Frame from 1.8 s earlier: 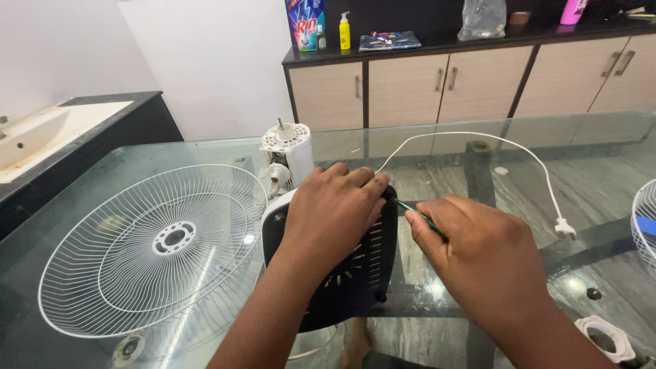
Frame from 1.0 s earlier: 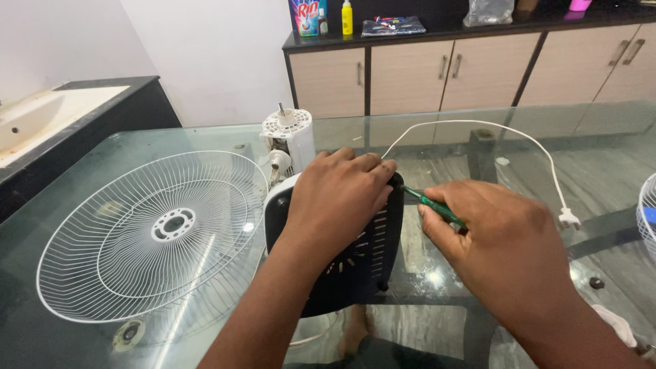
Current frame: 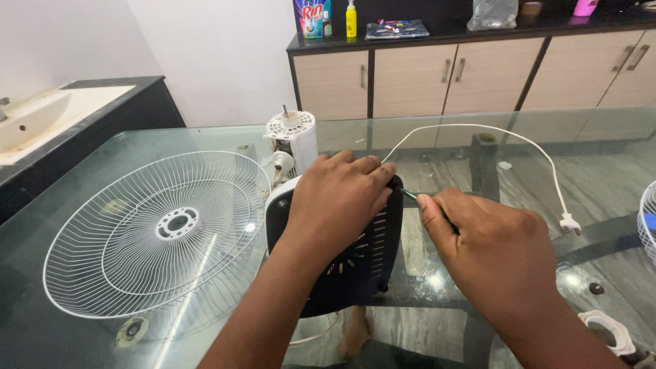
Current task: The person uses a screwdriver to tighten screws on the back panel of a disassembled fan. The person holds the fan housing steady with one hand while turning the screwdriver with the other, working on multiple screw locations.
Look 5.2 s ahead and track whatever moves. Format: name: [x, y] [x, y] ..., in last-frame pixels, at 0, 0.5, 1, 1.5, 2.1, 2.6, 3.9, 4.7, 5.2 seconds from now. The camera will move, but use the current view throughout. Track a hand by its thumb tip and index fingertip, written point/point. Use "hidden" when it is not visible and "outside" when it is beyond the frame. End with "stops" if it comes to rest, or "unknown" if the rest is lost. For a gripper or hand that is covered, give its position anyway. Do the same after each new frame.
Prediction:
green screwdriver: [418, 199] [433, 209] [426, 214] [431, 207] [428, 209] [425, 213] [433, 215] [480, 221] [586, 297]
fan base with black vented panel: [343, 250] [344, 251] [343, 253] [334, 250] [336, 248] [334, 251] [336, 254] [387, 258] [334, 240]
left hand: [387, 194]/[387, 170] [385, 194]/[387, 168] [384, 193]/[384, 169] [381, 194]/[380, 173] [383, 192]/[383, 170] [382, 195]/[382, 172] [387, 201]/[386, 172] [409, 231]/[418, 206] outside
right hand: [418, 207]/[441, 217] [419, 218]/[443, 211] [415, 220]/[435, 189] [422, 214]/[434, 203] [422, 213]/[435, 202] [409, 214]/[429, 216] [416, 213]/[435, 213] [463, 252]/[465, 227] [580, 287]/[570, 270]

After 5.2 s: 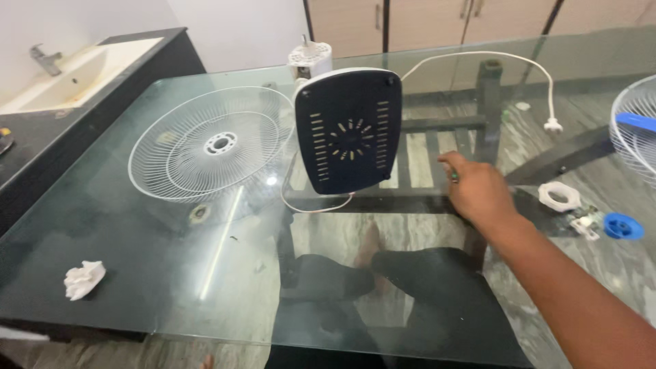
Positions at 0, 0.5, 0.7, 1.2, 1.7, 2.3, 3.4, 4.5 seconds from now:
green screwdriver: [453, 174] [392, 155] [453, 135] [451, 139] [449, 143] hidden [352, 199] [450, 145]
small black rubber foot: hidden hidden hidden hidden hidden hidden [334, 222] [307, 214]
left hand: [244, 354]/[227, 332] [289, 333]/[284, 305] [292, 312]/[289, 286] [132, 181]/[146, 169] [173, 196]/[207, 188] [165, 191]/[191, 181] [335, 233]/[331, 215] [306, 221]/[308, 209]
right hand: [448, 168]/[443, 159] [371, 175]/[377, 173] [434, 153]/[434, 152] [462, 174]/[470, 165] [434, 156]/[433, 159] [464, 164]/[462, 160] [340, 219]/[339, 219] [442, 177]/[442, 170]

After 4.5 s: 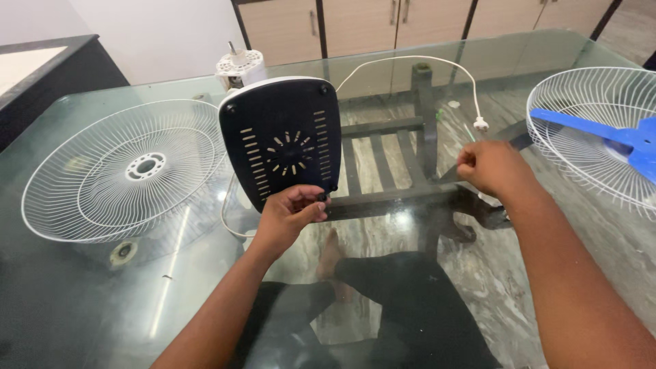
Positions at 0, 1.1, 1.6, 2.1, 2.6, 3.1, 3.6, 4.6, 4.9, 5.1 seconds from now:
green screwdriver: [473, 138] [349, 178] [354, 179] [354, 184] [354, 185] [362, 191] [356, 187] [345, 185] [318, 193] [294, 188]
fan base with black vented panel: [286, 148] [286, 148] [286, 148] [286, 148] [286, 148] [286, 148] [286, 148] [291, 138] [289, 130] [290, 128]
small black rubber foot: [321, 198] [334, 213] [331, 213] [332, 217] [333, 217] [333, 215] [335, 217] [329, 210] [298, 220] [266, 213]
left hand: [320, 205]/[322, 193] [333, 221]/[339, 209] [334, 223]/[329, 211] [338, 225]/[332, 213] [340, 224]/[336, 213] [339, 225]/[337, 209] [344, 220]/[341, 208] [256, 185]/[257, 190] [251, 179]/[261, 185] [254, 181]/[268, 188]
right hand: [460, 171]/[462, 164] [342, 216]/[339, 208] [343, 214]/[342, 211] [339, 217]/[340, 212] [335, 219]/[340, 213] [341, 214]/[337, 208] [341, 216]/[338, 214] [331, 216]/[325, 201] [301, 226]/[297, 213] [275, 218]/[271, 206]

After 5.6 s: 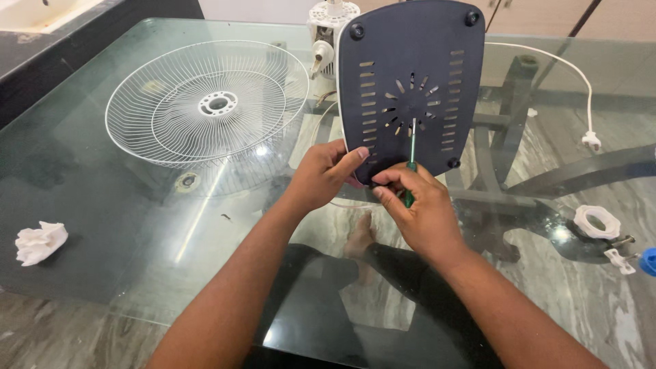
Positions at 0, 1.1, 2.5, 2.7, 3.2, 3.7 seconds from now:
green screwdriver: [412, 164] [407, 169] [407, 170] [400, 173] [412, 170] [405, 170]
fan base with black vented panel: [410, 98] [431, 112] [437, 117] [451, 138] [425, 108] [398, 94]
left hand: [364, 151]/[371, 156] [375, 159]/[376, 163] [378, 158]/[381, 156] [388, 163]/[380, 182] [371, 146]/[380, 170] [362, 144]/[377, 154]

